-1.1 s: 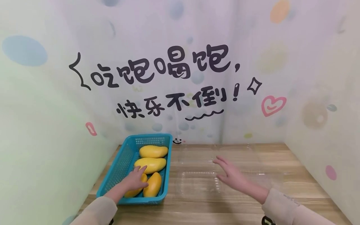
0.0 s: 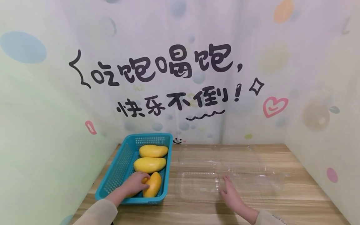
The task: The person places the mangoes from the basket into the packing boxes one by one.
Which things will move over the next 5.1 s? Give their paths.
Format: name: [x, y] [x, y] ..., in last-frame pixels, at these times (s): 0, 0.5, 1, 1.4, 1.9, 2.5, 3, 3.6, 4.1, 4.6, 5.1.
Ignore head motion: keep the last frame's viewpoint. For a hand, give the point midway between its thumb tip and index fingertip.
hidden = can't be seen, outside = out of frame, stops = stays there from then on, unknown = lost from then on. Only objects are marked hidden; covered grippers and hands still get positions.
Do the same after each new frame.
small orange-yellow mango: [152, 185] [155, 185] [156, 184] [156, 184] [152, 180] [156, 152] [184, 156] [192, 177] [191, 182] stops
left hand: [150, 183] [155, 182] [157, 184] [156, 183] [152, 176] [157, 150] [184, 153] [192, 172] [190, 178] [191, 180] [191, 180]

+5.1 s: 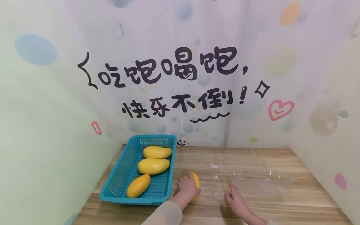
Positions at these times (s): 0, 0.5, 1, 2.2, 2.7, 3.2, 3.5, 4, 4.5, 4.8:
large yellow mango: [154, 166] [154, 166] [154, 166] [157, 166] [157, 168] [156, 168] [155, 160] [175, 148] [209, 177] [214, 183]
left hand: [195, 182] [173, 151] [148, 161] [153, 166] [153, 169] [151, 169] [151, 159] [174, 149] [208, 178] [213, 184]

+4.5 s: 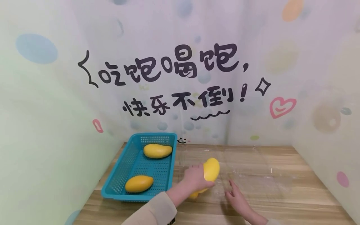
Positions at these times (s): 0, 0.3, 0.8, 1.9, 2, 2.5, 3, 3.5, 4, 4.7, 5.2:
large yellow mango: [208, 175] [213, 181] [212, 179] [212, 184] [211, 186] [216, 208] stops
clear plastic clamshell box: [204, 177] [204, 177] [204, 177] [204, 177] [204, 177] [205, 181] [208, 187] [208, 193] [208, 192] [208, 190] [209, 188]
left hand: [208, 176] [213, 182] [213, 177] [214, 175] [210, 169] [188, 170] [182, 173] [179, 176] [180, 176] [181, 174] [183, 171]
right hand: [227, 185] [227, 185] [227, 184] [226, 185] [226, 185] [231, 190] [235, 200] [231, 191] [229, 181] [228, 175] [231, 172]

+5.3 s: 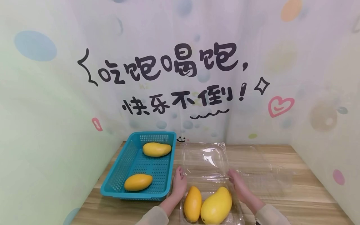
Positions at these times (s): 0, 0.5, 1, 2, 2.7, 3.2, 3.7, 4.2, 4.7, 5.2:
clear plastic clamshell box: [208, 186] [208, 187] [207, 187] [208, 200] [209, 202] [206, 197] [205, 189] [204, 186] stops
left hand: [182, 169] [181, 161] [178, 150] [177, 204] [180, 218] [180, 216] [182, 207] [185, 204] [184, 203] [183, 206]
right hand: [230, 170] [230, 165] [234, 160] [235, 192] [239, 210] [235, 207] [231, 201] [230, 196] [230, 196] [227, 192]

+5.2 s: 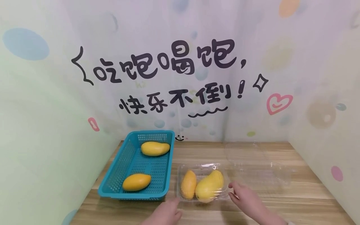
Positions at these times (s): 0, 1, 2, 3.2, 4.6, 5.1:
clear plastic clamshell box: [202, 183] [201, 171] [200, 149] stops
clear plastic clamshell box: [256, 170] [256, 170] [256, 170] [256, 170] [255, 173] [256, 178]
left hand: [182, 206] [192, 178] [192, 154] [169, 150] [157, 164] [158, 166]
right hand: [226, 191] [210, 179] [207, 154] [281, 170] [278, 177] [275, 177]

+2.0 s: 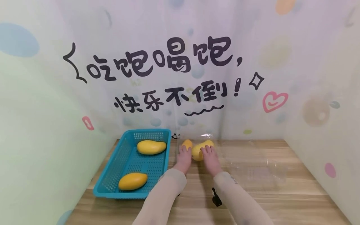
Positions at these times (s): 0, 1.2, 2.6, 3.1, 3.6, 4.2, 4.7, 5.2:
clear plastic clamshell box: [253, 167] [253, 167] [251, 170] [252, 175] [248, 175] [226, 175] [204, 175] [199, 173]
left hand: [189, 152] [165, 149] [154, 164] [155, 165] [155, 165] [156, 165] [172, 181] [180, 204]
right hand: [204, 152] [276, 167] [274, 174] [270, 174] [265, 173] [245, 170] [224, 170] [215, 168]

